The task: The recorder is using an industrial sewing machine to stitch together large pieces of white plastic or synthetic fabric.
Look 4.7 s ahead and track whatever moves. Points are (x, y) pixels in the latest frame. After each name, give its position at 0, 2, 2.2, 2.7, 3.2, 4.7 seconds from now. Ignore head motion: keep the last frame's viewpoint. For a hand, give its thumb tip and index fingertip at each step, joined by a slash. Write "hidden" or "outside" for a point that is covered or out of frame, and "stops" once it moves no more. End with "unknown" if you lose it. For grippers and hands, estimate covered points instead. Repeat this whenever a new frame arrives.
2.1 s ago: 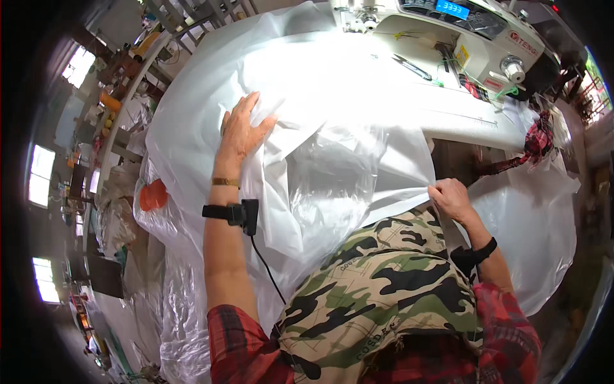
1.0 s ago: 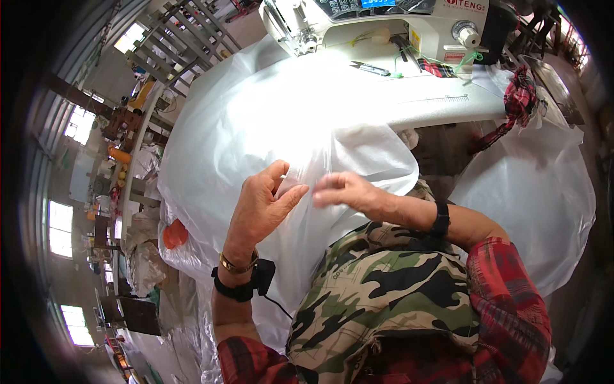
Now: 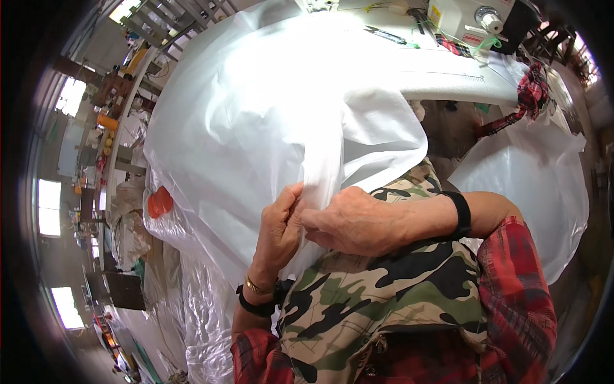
large white woven bag with clear plastic liner: (273, 134) (263, 141) (268, 134) (253, 132) (254, 128) (237, 149)
left hand: (305, 202)/(310, 187) (300, 177)/(306, 180) (303, 176)/(310, 178) (322, 181)/(322, 180) (310, 183)/(311, 186) (297, 201)/(297, 185)
right hand: (318, 237)/(317, 226) (414, 152)/(426, 156) (418, 147)/(426, 159) (346, 206)/(364, 198) (323, 223)/(326, 213) (304, 165)/(298, 158)

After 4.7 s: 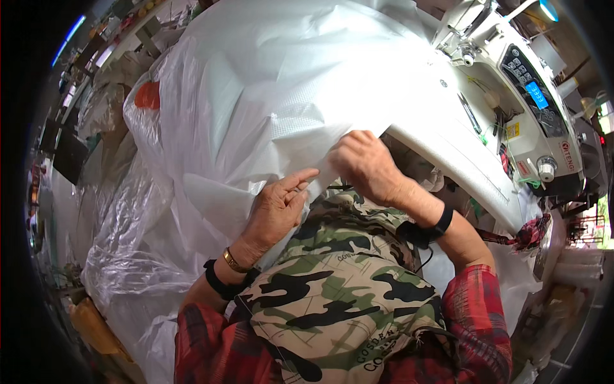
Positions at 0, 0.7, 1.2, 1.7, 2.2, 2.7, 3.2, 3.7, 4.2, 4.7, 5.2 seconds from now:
large white woven bag with clear plastic liner: (283, 106) (291, 104) (311, 89) (331, 63) (327, 53) (326, 47) (317, 68) (312, 82) (342, 110) (333, 108) (336, 102)
left hand: (305, 195)/(314, 180) (318, 175)/(317, 172) (342, 207)/(353, 193) (365, 176)/(359, 174) (403, 109)/(396, 108) (418, 95)/(422, 77) (342, 59)/(336, 64) (347, 63)/(338, 64) (337, 51)/(312, 69) (365, 86)/(364, 78) (351, 124)/(350, 110)
right hand: (335, 168)/(335, 159) (376, 132)/(387, 123) (397, 102)/(411, 89) (407, 94)/(419, 90) (410, 98)/(417, 94) (418, 93)/(419, 86) (346, 172)/(341, 156) (314, 196)/(311, 182) (430, 225)/(432, 212) (406, 161)/(400, 151) (363, 179)/(357, 182)

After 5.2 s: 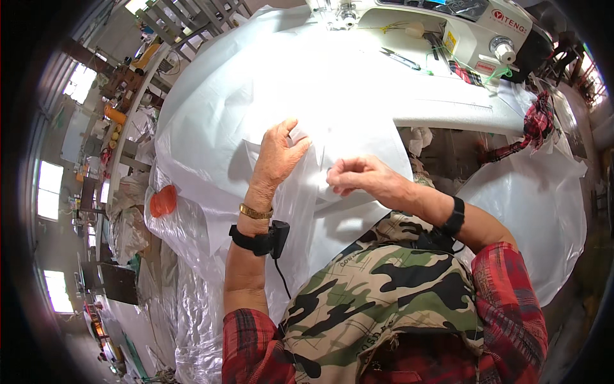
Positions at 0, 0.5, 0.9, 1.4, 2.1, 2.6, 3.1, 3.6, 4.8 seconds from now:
large white woven bag with clear plastic liner: (278, 134) (272, 143) (274, 141) (271, 132) (274, 117) (265, 131) (257, 134) (254, 128) (255, 141)
left hand: (306, 140)/(299, 131) (287, 111)/(281, 117) (296, 105)/(291, 110) (328, 143)/(324, 142) (330, 129)/(319, 138) (328, 134)/(313, 148) (341, 132)/(333, 139) (328, 135)/(321, 147) (330, 158)/(333, 164)
right hand: (331, 180)/(331, 185) (328, 123)/(325, 106) (333, 140)/(330, 136) (326, 231)/(341, 219) (317, 240)/(321, 232) (387, 151)/(405, 140) (355, 177)/(370, 174) (327, 192)/(331, 187) (341, 149)/(330, 145)

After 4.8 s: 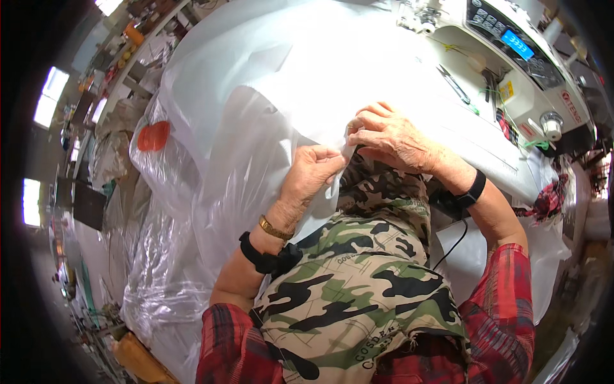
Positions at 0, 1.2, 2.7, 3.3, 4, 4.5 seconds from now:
large white woven bag with clear plastic liner: (273, 110) (261, 125) (291, 61) (293, 54) (291, 51) (287, 62)
left hand: (347, 157)/(347, 163) (346, 152)/(349, 132) (366, 106)/(371, 100) (375, 87)/(369, 88) (384, 77)/(383, 77) (392, 71)/(392, 71)
right hand: (362, 152)/(353, 145) (361, 123)/(362, 118) (375, 91)/(385, 64) (394, 73)/(392, 69) stops

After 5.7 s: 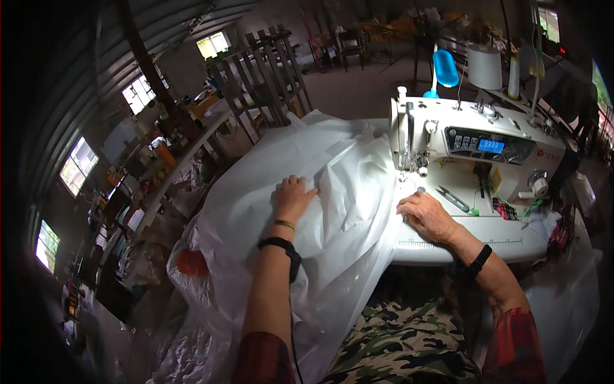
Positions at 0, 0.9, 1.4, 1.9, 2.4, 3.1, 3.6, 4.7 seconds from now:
large white woven bag with clear plastic liner: (297, 216) (317, 262) (312, 264) (308, 271) (309, 280) (319, 289) (317, 281) (310, 265)
left hand: (315, 192)/(303, 179) (272, 285)/(270, 292) (377, 316)/(379, 308) (280, 253)/(291, 234) (369, 324)/(374, 314) (335, 322)/(323, 307) (305, 310)/(299, 302) (293, 346)/(287, 339)
right hand: (410, 219)/(401, 214) (409, 221)/(405, 216) (360, 263)/(352, 255) (369, 326)/(376, 319) (397, 338)/(405, 333) stops

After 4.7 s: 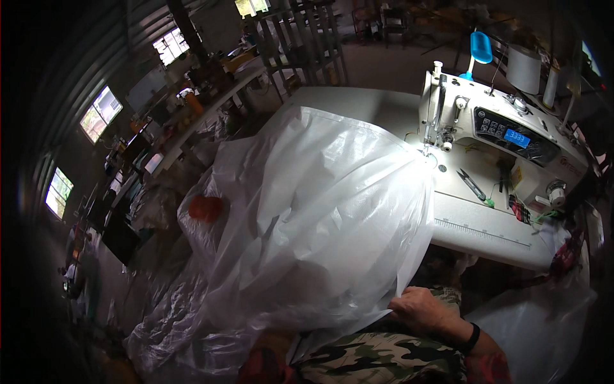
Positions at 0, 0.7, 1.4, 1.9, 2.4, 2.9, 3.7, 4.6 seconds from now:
large white woven bag with clear plastic liner: (321, 221) (331, 217) (303, 183) (309, 206) (332, 211) (326, 209) (335, 215) (341, 218)
left hand: (288, 302)/(283, 293) (294, 302)/(290, 292) (389, 240)/(394, 221) (340, 307)/(344, 300) (299, 176)/(293, 169) (368, 211)/(363, 195) (380, 245)/(373, 249) (296, 214)/(301, 193)
right hand: (389, 314)/(397, 310) (389, 318)/(398, 315) (385, 299)/(390, 298) (393, 320)/(391, 314) (408, 307)/(409, 302) (362, 234)/(359, 239) (389, 239)/(381, 245) (381, 207)/(383, 193)

